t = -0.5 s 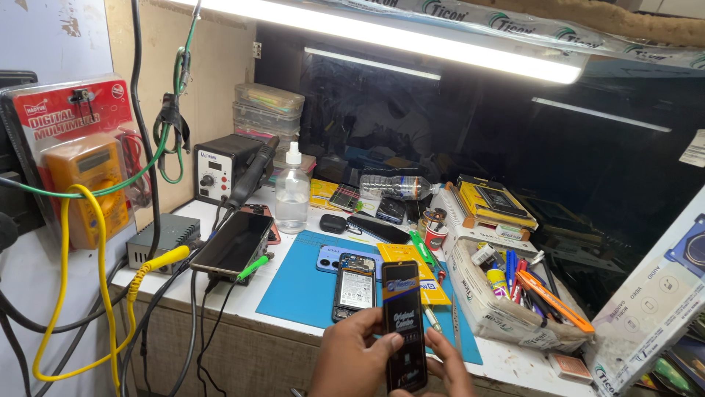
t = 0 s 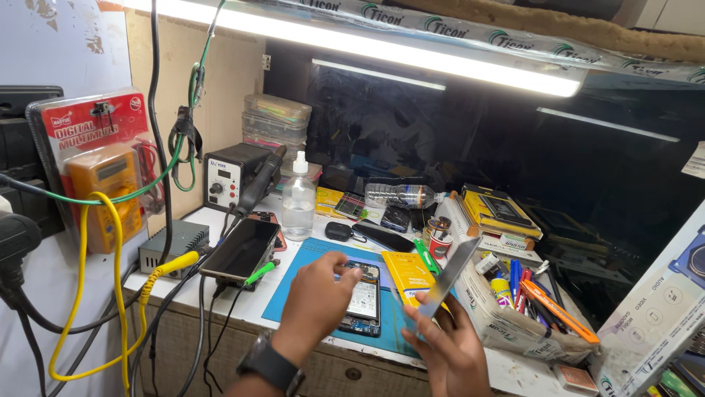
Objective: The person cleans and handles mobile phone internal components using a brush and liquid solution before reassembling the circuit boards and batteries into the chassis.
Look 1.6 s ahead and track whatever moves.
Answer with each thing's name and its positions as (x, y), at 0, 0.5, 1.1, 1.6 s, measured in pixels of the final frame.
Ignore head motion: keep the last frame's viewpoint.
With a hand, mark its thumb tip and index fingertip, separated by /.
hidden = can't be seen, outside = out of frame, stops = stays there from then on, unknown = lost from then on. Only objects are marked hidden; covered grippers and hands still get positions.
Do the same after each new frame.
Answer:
replacement phone display with orange flex cable: (443, 285) (433, 267) (430, 270) (457, 295)
opened black phone chassis: (362, 298) (364, 292) (363, 289) (352, 268)
left hand: (360, 268)/(348, 261) (365, 296)/(343, 276) (380, 286)/(353, 282) (332, 263)/(357, 252)
right hand: (429, 322)/(437, 291) (422, 281)/(417, 273) (424, 282)/(416, 268) (438, 324)/(445, 288)

